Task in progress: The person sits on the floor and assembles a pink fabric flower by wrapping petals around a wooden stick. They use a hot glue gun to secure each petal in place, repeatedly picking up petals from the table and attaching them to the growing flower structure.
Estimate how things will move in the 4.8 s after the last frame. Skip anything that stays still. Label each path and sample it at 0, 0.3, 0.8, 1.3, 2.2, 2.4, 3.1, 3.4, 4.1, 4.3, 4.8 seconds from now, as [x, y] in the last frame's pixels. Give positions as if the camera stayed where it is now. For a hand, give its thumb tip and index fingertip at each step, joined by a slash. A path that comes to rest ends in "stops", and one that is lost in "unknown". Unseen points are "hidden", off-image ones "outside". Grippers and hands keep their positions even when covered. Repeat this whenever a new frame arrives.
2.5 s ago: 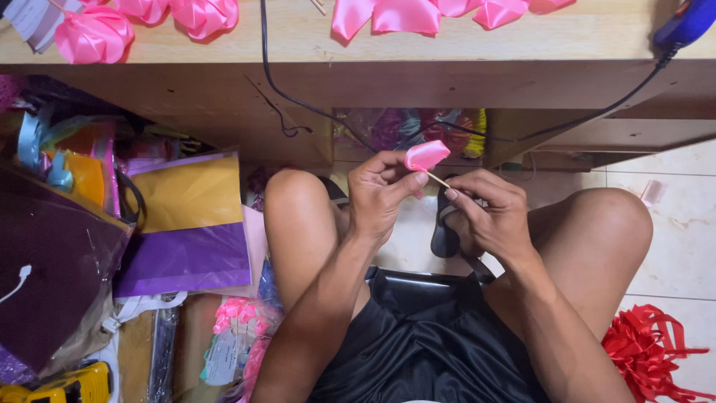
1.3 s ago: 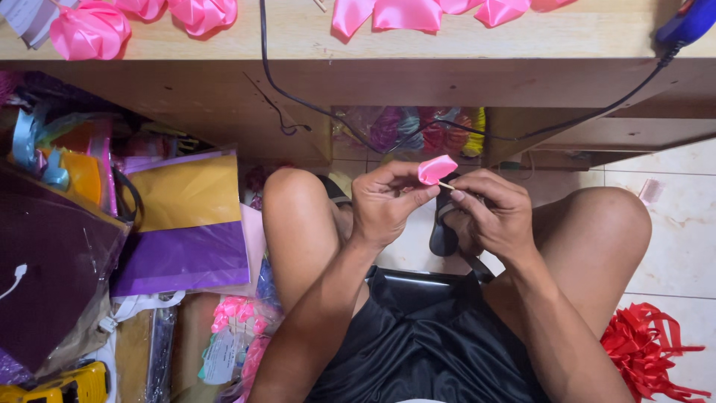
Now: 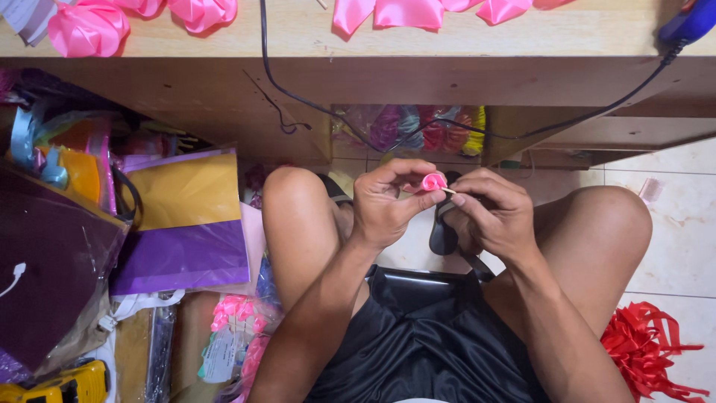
pink ribbon rosebud on wooden stick: [434, 182] [430, 185] [429, 182] [431, 182] [455, 191] [473, 165] [433, 162] [430, 169] [436, 178] [432, 180] [450, 195]
left hand: [449, 196]/[435, 169] [452, 198]/[437, 171] [443, 192]/[438, 174] [446, 203]/[433, 164] [442, 192]/[435, 172] [401, 158]/[407, 151] [432, 176]/[416, 145] [434, 178]/[418, 148] [437, 188]/[434, 166] [436, 191]/[429, 163] [443, 221]/[442, 152]
right hand: [452, 196]/[451, 191] [450, 195]/[447, 196] [449, 196]/[447, 196] [451, 200]/[443, 206] [469, 220]/[463, 229] [482, 201]/[474, 206] [451, 191]/[442, 190] [447, 192]/[435, 192] [448, 204]/[438, 204] [446, 206]/[436, 209] [447, 219]/[444, 213]

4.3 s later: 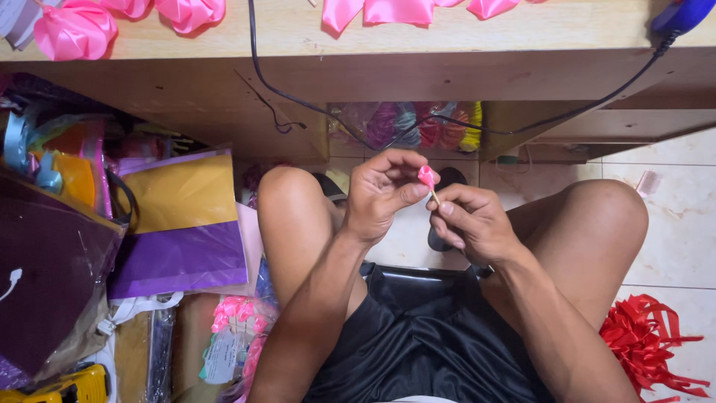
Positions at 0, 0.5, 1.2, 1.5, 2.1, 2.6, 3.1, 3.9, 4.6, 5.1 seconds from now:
pink ribbon rosebud on wooden stick: [426, 177] [444, 192] [436, 191] [430, 185] [413, 153] [380, 137] [379, 145] [363, 143] [348, 145] [349, 149]
pink satin petal: outside outside outside outside outside outside [485, 104] [410, 139] [409, 155] [411, 158]
blue hot glue gun: [682, 15] [682, 15] [682, 15] [682, 15] [682, 15] [682, 15] [682, 15] [682, 15] [497, 168] [494, 167]
left hand: [429, 188]/[422, 160] [437, 219]/[435, 149] [447, 200]/[443, 189] [442, 190]/[437, 191] [424, 166]/[429, 170] [409, 168]/[413, 159] [424, 168]/[419, 158] [409, 160]/[409, 156] [399, 167]/[393, 152] [404, 169]/[396, 154]
right hand: [441, 203]/[431, 207] [442, 216]/[439, 210] [429, 204]/[431, 201] [425, 202]/[423, 200] [424, 182]/[428, 167] outside [482, 129]/[482, 125] outside [481, 193]/[487, 180] [476, 181]/[475, 197]

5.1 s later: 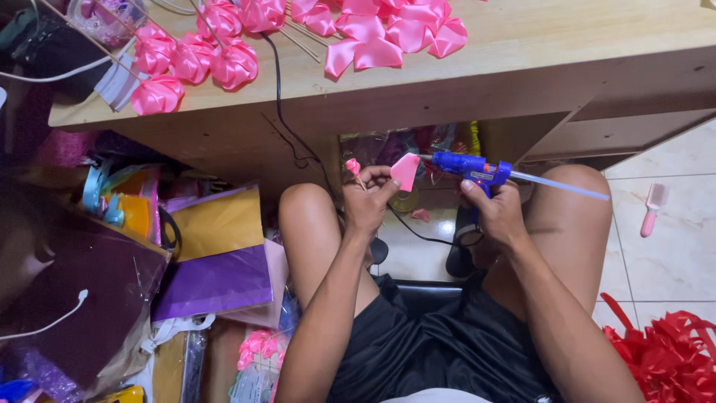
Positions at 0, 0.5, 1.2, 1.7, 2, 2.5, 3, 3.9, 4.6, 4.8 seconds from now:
pink ribbon rosebud on wooden stick: [354, 168] [354, 168] [352, 168] [348, 168] [346, 167] [340, 167] [346, 167] [386, 175] [532, 128] [452, 167]
pink satin petal: [405, 171] [404, 171] [403, 168] [399, 167] [396, 164] [389, 160] [400, 168] [430, 199] [419, 184] [417, 183]
blue hot glue gun: [474, 170] [474, 171] [469, 172] [462, 177] [458, 180] [453, 182] [579, 58] [560, 37] stops
left hand: [400, 181]/[393, 170] [401, 180]/[393, 170] [399, 179]/[390, 170] [397, 177]/[386, 168] [393, 174]/[383, 168] [388, 171]/[378, 168] [396, 178]/[389, 173] [424, 208]/[421, 196] [414, 194]/[411, 188] [412, 191]/[410, 188]
right hand: [461, 183]/[463, 198] [464, 184]/[469, 200] [462, 187]/[469, 205] [455, 190]/[464, 206] [452, 194]/[463, 208] [443, 196]/[455, 207] [559, 69]/[580, 68] [425, 170]/[424, 152] [518, 138]/[516, 142] [455, 183]/[451, 173]

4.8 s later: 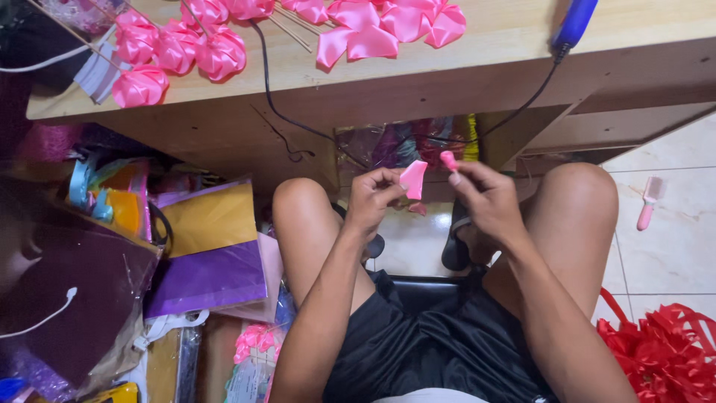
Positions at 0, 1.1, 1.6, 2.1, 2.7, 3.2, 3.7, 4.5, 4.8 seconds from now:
pink ribbon rosebud on wooden stick: [449, 161] [412, 186] [413, 190] [411, 190] [416, 183] [414, 179] [414, 181] [411, 175] [411, 176]
pink satin petal: [413, 178] [414, 179] [411, 174] [412, 174] [417, 168] [421, 168] [426, 174] [421, 165] [419, 166]
left hand: [408, 186]/[405, 183] [409, 189]/[404, 188] [403, 186]/[401, 183] [401, 183]/[404, 181] [421, 197]/[409, 172] [419, 190]/[407, 169] stops
right hand: [451, 177]/[448, 168] [426, 190]/[419, 189] [423, 194]/[416, 193] [421, 196]/[414, 194] [426, 192]/[418, 190] [425, 193]/[417, 190] [422, 195]/[415, 201] [424, 190]/[421, 188] [422, 192]/[419, 189]

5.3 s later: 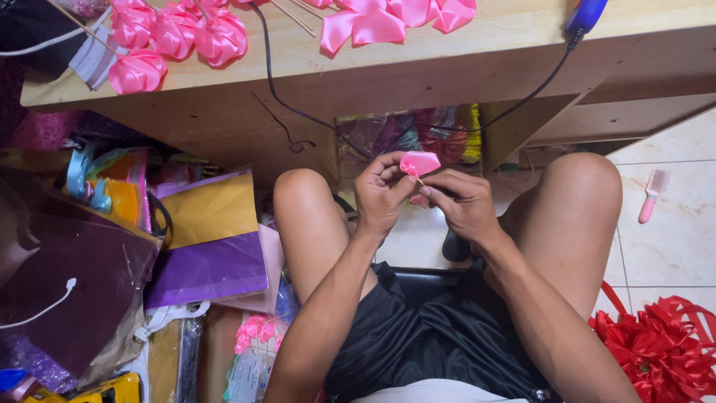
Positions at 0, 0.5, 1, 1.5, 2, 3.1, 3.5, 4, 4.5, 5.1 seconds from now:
pink ribbon rosebud on wooden stick: [412, 169] [422, 170] [425, 172] [427, 173] [429, 175] [436, 172] [434, 172] [435, 175] [428, 175] [423, 171]
pink satin petal: [423, 162] [432, 167] [435, 170] [434, 173] hidden hidden hidden hidden hidden hidden
left hand: [415, 175]/[405, 153] [432, 183]/[422, 162] [435, 186]/[424, 165] [428, 183]/[420, 164] [434, 185]/[423, 165] [433, 184]/[427, 178] [428, 184]/[427, 177] [429, 189]/[419, 179] [425, 186]/[413, 169] [424, 181]/[424, 179]
right hand: [421, 188]/[418, 183] [443, 180]/[436, 167] [461, 169]/[437, 171] [447, 175]/[441, 178] [441, 180]/[438, 187] [443, 178]/[439, 183] [435, 185]/[436, 182] [432, 182]/[448, 167] [420, 194]/[419, 189] [416, 196]/[415, 198]

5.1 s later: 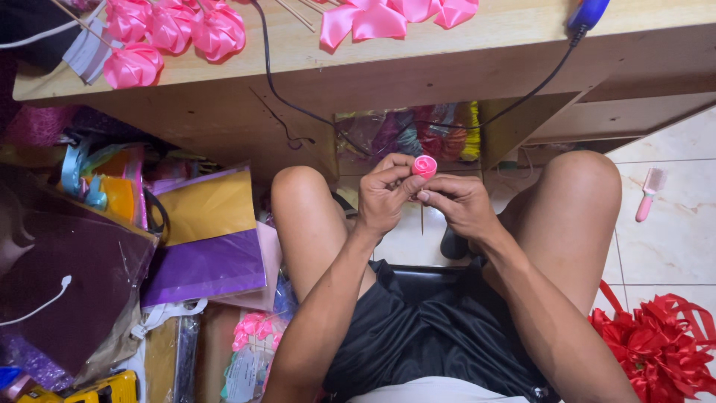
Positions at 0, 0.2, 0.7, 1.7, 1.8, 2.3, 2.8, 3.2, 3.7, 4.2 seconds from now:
pink ribbon rosebud on wooden stick: [424, 168] [423, 167] [441, 154] [430, 163] [428, 165] [411, 163] [392, 165] [389, 177] [387, 171] [378, 165]
pink satin petal: [455, 11] [455, 11] [455, 11] [455, 11] [455, 11] [455, 11] [464, 30] [437, 148] [416, 161] [405, 159]
blue hot glue gun: [588, 13] [588, 13] [588, 13] [588, 13] [588, 13] [588, 13] [588, 13] [588, 13] [588, 13] [626, 17]
left hand: [425, 178]/[424, 175] [422, 175]/[422, 180] [398, 159]/[393, 147] [429, 182]/[424, 151] [425, 176]/[429, 166] [412, 164]/[421, 173] [387, 176]/[397, 169] [418, 187]/[410, 167] [411, 173]/[407, 178] [401, 173]/[394, 182]
right hand: [416, 193]/[415, 195] [416, 192]/[416, 196] [427, 182]/[426, 182] [421, 190]/[423, 187] [420, 191]/[420, 187] [456, 110]/[455, 107] [450, 51]/[464, 44] [441, 151]/[449, 147] [578, 1]/outside [595, 46]/[627, 19]

